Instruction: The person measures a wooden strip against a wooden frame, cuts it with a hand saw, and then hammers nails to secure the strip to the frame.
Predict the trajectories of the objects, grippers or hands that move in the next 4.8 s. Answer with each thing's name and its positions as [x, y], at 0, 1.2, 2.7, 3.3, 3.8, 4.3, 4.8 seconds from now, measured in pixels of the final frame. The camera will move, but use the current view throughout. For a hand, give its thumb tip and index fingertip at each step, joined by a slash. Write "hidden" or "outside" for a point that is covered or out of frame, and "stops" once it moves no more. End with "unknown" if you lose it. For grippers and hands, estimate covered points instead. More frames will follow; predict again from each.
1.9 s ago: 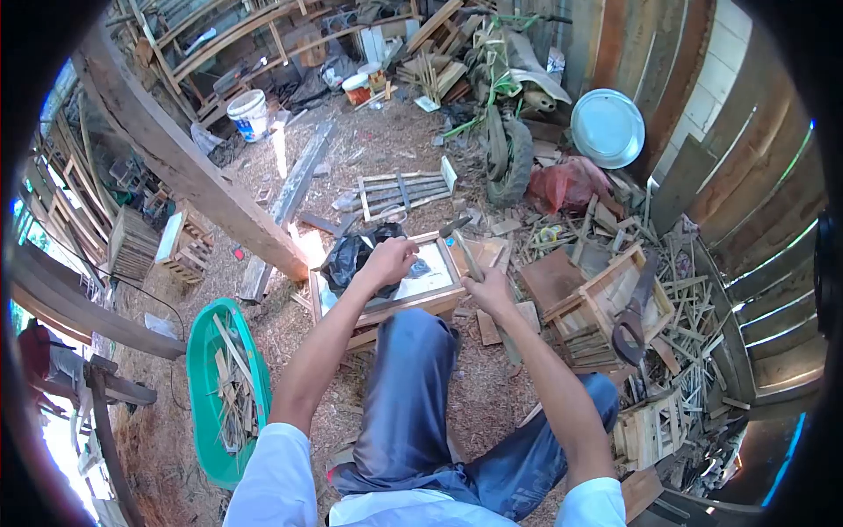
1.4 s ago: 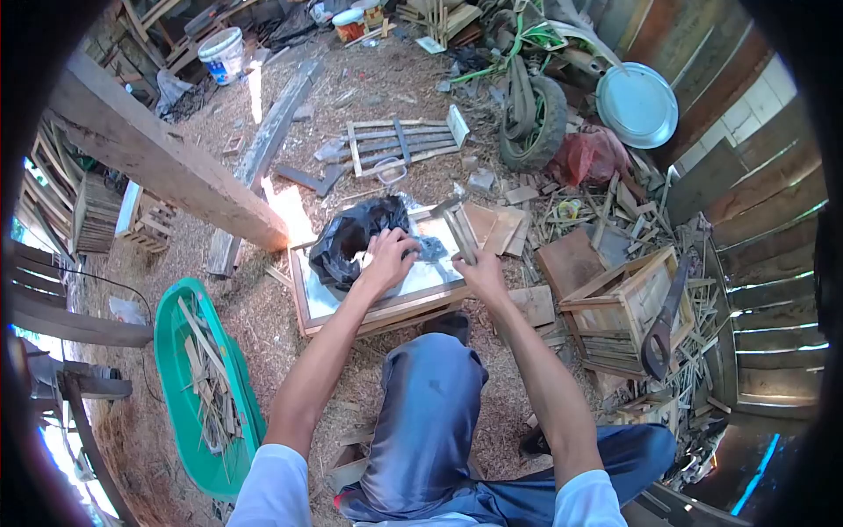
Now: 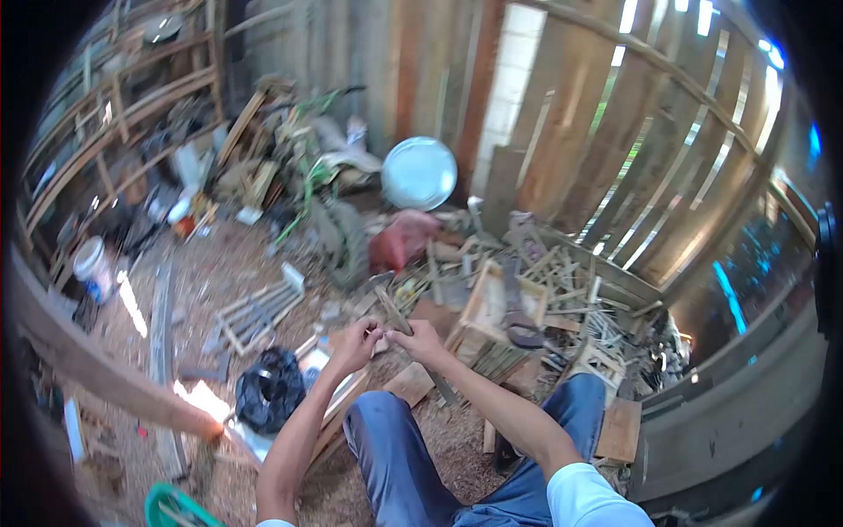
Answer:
hammer with wooden handle: [399, 321] [646, 372] [628, 382] [631, 404] [624, 390] stops
left hand: [381, 329]/[378, 327] [638, 374]/[638, 371] [615, 383]/[616, 380] [613, 370]/[612, 369] [610, 381]/[614, 379] stops
right hand: [386, 329]/[390, 331] [640, 376]/[637, 378] [621, 384]/[620, 385] [624, 401]/[621, 403] [619, 389]/[620, 389] stops

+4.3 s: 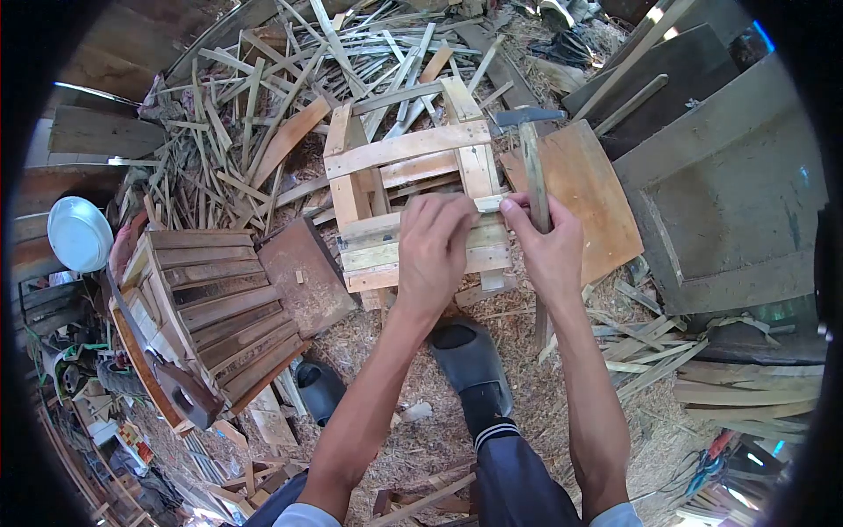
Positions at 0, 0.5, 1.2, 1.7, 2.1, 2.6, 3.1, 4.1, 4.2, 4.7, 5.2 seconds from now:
hammer with wooden handle: [536, 188] [524, 181] [527, 184] [518, 183] [514, 181] [517, 184] [522, 186] [526, 187] [516, 185] [534, 211] [542, 255]
pale greenish wooden strip: [390, 221] [385, 216] [418, 205] [416, 207] [397, 210] [448, 200] [366, 218] [372, 217] [372, 217] [385, 214] [402, 217]
small metal nail: hidden hidden hidden hidden hidden [448, 176] [462, 185] [491, 202] [489, 200] [497, 207] [504, 215]
left hand: [469, 218]/[472, 207] [460, 198]/[465, 189] [487, 228]/[487, 215] [487, 230]/[486, 216] [467, 210]/[461, 199] [443, 178]/[441, 166] [440, 191]/[446, 181] [475, 207]/[480, 194] [476, 205]/[481, 190] [486, 209]/[486, 200] [496, 225]/[498, 211]
right hand: [509, 202]/[512, 199] [504, 198]/[509, 199] [510, 201]/[509, 197] [506, 203]/[506, 195] [503, 203]/[506, 197] [506, 204]/[508, 197] [503, 204]/[506, 198] [500, 207]/[499, 209] [491, 211]/[490, 213] [518, 236]/[526, 227] [539, 289]/[547, 269]

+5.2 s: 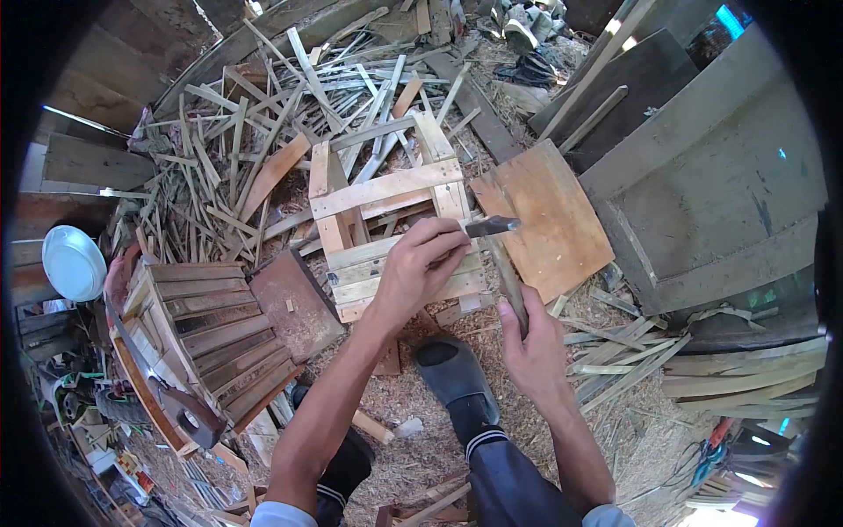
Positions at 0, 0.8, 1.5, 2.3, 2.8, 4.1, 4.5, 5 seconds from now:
hammer with wooden handle: [506, 273] [503, 278] [501, 273] [494, 270] [482, 232] [508, 243] [506, 245] [481, 208]
small metal nail: [469, 240] [459, 242] [458, 240] [457, 238] [464, 248] [444, 224] hidden hidden
right hand: [504, 303]/[512, 285] [502, 311]/[514, 293] [501, 303]/[511, 289] [498, 303]/[508, 288] [465, 257]/[467, 254] [496, 260]/[495, 253] [496, 267]/[494, 260] [466, 228]/[472, 223]

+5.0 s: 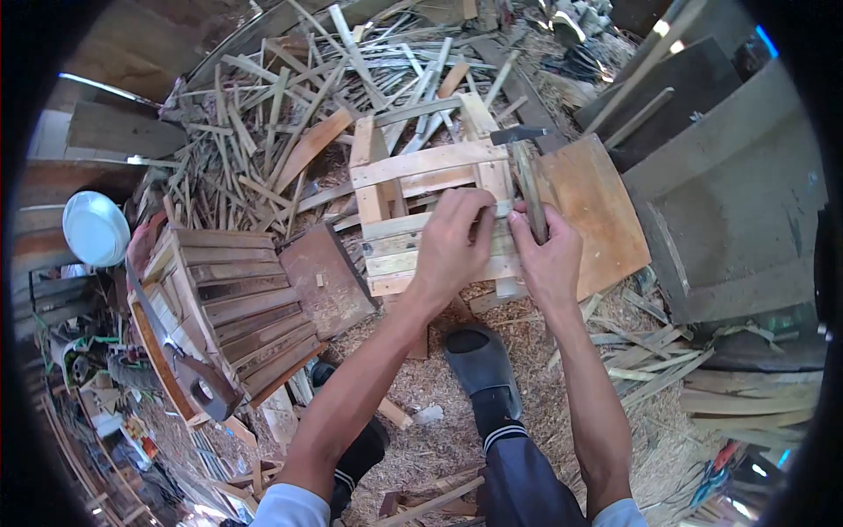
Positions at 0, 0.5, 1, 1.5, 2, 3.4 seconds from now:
hammer with wooden handle: [531, 194] [537, 194] [537, 192] [545, 195] [540, 194] [561, 253]
small metal nail: hidden hidden [499, 205] [497, 204] [497, 205] [514, 216]
left hand: [489, 208]/[488, 199] [489, 202]/[488, 185] [493, 205]/[495, 193] [489, 205]/[490, 197] [489, 207]/[490, 196] [506, 222]/[508, 212]
right hand: [516, 212]/[520, 208] [512, 208]/[516, 210] [512, 210]/[516, 211] [516, 208]/[520, 215] [512, 211]/[518, 215] [551, 283]/[554, 277]

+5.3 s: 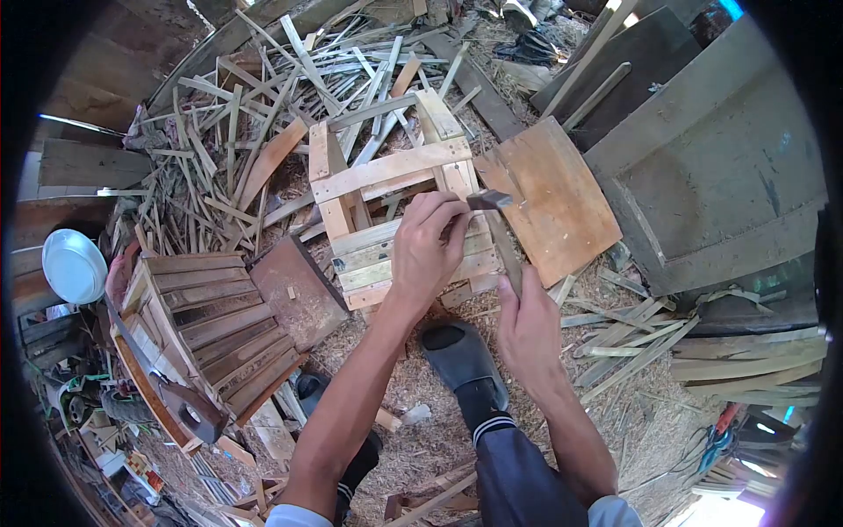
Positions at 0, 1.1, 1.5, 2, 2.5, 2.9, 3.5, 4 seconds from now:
hammer with wooden handle: [504, 245] [521, 236] [520, 242] [509, 249] [510, 253] [502, 249] [511, 249] [512, 255]
left hand: [465, 214]/[462, 206] [434, 210]/[449, 192] [447, 216]/[457, 195] [464, 213]/[461, 204] stops
right hand: [504, 280]/[515, 275] [519, 265]/[524, 268] [516, 271]/[522, 272] [505, 280]/[516, 278] stops

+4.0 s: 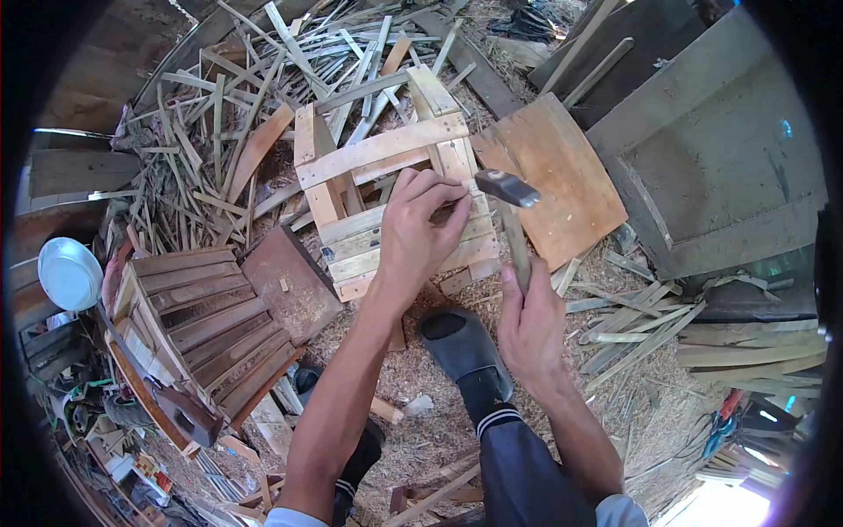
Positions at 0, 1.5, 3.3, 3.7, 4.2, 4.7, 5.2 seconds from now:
hammer with wooden handle: [515, 238] [510, 232] [504, 229] [512, 223] [522, 218] [499, 227] [519, 225]
pale greenish wooden strip: [374, 217] [374, 218] [374, 217] [374, 218] [352, 214] [362, 222] [394, 211]
small metal nail: [470, 195] [470, 194] [469, 196] [470, 194] [458, 181] hidden hidden
left hand: [464, 197]/[462, 190] [465, 198]/[461, 191] [465, 198]/[461, 191] [465, 199]/[462, 191] [440, 189]/[433, 182] [459, 225]/[450, 196] [471, 270]/[454, 191]
right hand: [504, 270]/[515, 264] [504, 269]/[517, 263] [503, 268]/[515, 266] [510, 265]/[523, 265] [520, 262]/[530, 258] [502, 266]/[513, 262] [513, 269]/[523, 262]

